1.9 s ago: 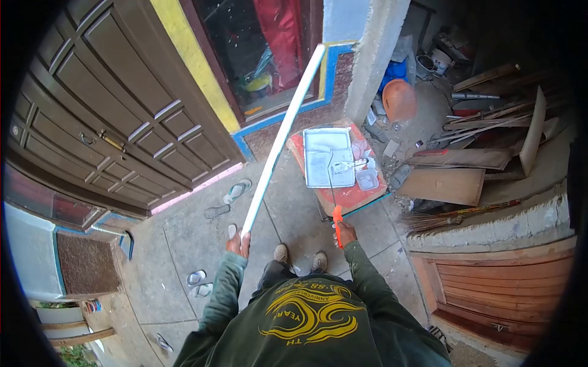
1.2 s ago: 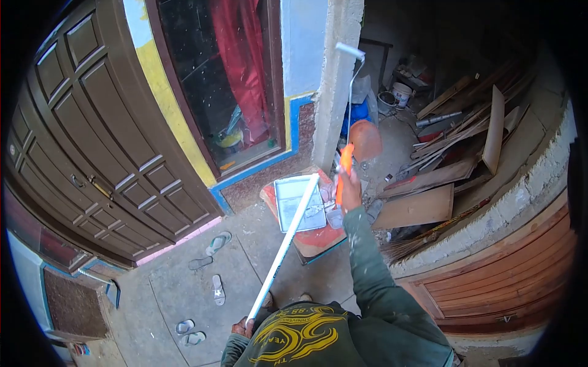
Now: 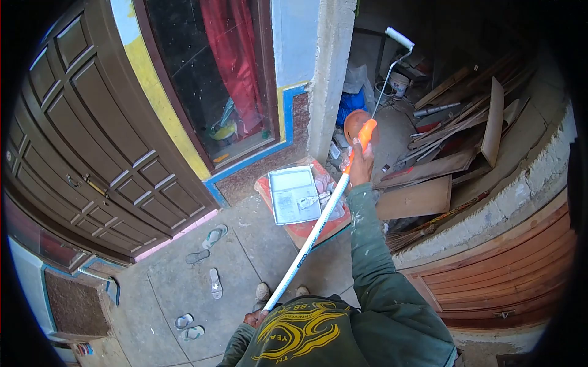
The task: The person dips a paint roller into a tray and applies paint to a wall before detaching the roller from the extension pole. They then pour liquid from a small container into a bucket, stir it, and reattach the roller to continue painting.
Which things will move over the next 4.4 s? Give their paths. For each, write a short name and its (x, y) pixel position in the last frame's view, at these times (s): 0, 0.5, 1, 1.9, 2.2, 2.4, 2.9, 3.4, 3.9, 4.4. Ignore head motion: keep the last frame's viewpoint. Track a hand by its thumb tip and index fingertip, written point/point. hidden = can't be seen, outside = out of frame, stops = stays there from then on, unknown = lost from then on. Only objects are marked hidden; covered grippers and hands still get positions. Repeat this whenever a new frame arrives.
long white extension pole: (311, 242) (301, 236) (279, 219) (424, 203) (454, 197) (455, 200) (431, 180) (420, 178) (478, 216) (535, 241)
small paint roller with orange handle: (372, 121) (373, 56) hidden hidden hidden hidden hidden hidden hidden hidden

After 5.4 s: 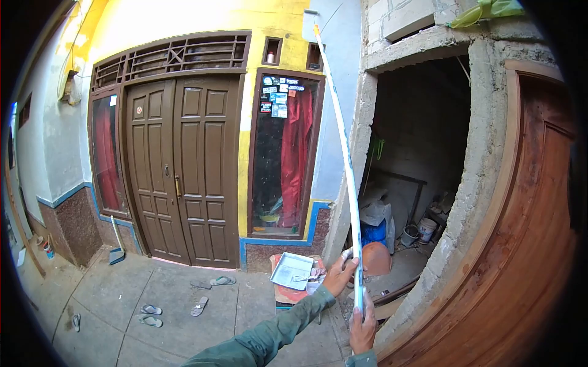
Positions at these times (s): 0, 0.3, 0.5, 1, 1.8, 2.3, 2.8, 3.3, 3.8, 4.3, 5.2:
long white extension pole: (353, 197) (351, 196) (345, 206) (346, 182) (347, 187) (353, 161) (347, 186) (348, 166) (339, 199) (333, 220) (338, 231)
small paint roller with orange handle: (316, 26) (314, 29) (313, 41) (309, 16) (307, 23) (303, 3) (302, 19) (298, 4) (305, 30) (311, 51) (313, 60)
left hand: (354, 260)/(356, 252) (321, 284)/(326, 281) (289, 307)/(294, 309) (266, 332)/(271, 335) (261, 343)/(267, 345) (257, 345)/(263, 348) (256, 347)/(261, 353) (256, 349)/(260, 355) (282, 327)/(287, 330) (330, 302)/(333, 297) (349, 331)/(348, 324)
right hand: (360, 309)/(367, 295) (359, 312)/(366, 296) (351, 331)/(356, 321) (354, 266)/(361, 247) (356, 283)/(362, 266) (364, 224)/(370, 203) (359, 272)/(365, 252) (358, 232)/(364, 211) (346, 298)/(355, 280) (339, 341)/(347, 327) outside

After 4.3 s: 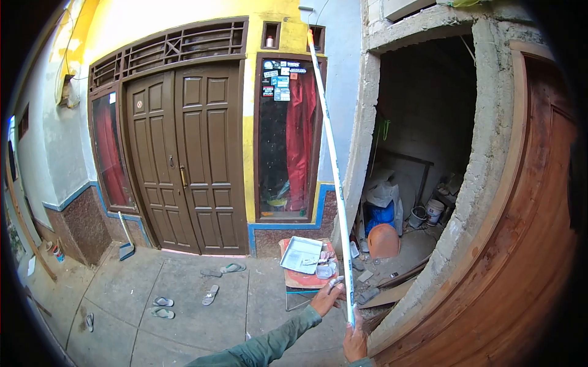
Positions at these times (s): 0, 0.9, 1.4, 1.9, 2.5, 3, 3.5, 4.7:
long white extension pole: (341, 202) (346, 213) (348, 202) (351, 188) (352, 205) (353, 177) (329, 152) (335, 160)
small paint roller with orange handle: (310, 31) (313, 41) (313, 29) (313, 14) (318, 30) outside outside (346, 18)
left hand: (340, 286)/(342, 281) (359, 316)/(358, 309) unknown
right hand: (350, 327)/(357, 312) outside/(353, 360) unknown

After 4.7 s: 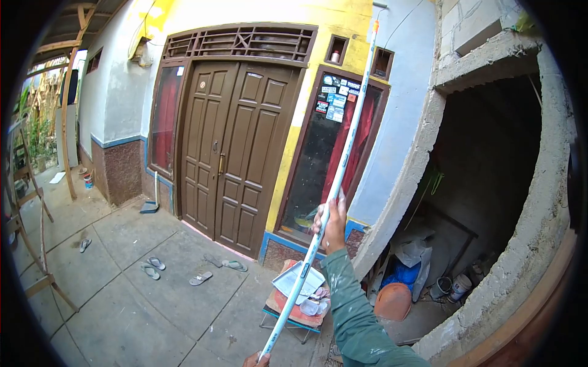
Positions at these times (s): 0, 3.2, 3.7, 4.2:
long white extension pole: (334, 193) hidden hidden (336, 215)
small paint roller with orange handle: (377, 22) hidden hidden (375, 45)

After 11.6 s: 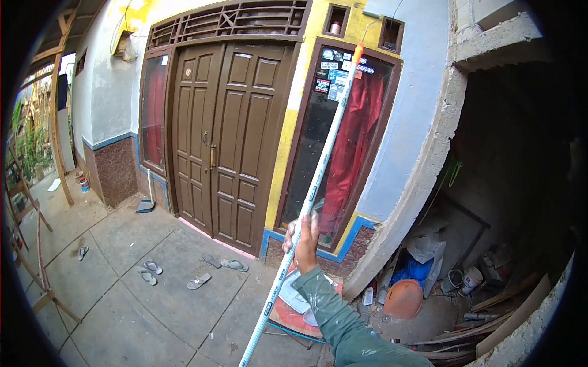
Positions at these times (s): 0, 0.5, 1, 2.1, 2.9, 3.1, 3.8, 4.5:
long white extension pole: hidden hidden (313, 185) (333, 157) (325, 192) (324, 177) (325, 177) (256, 244)
small paint roller with orange handle: hidden hidden (344, 21) (358, 8) (355, 43) (356, 21) (354, 6) outside

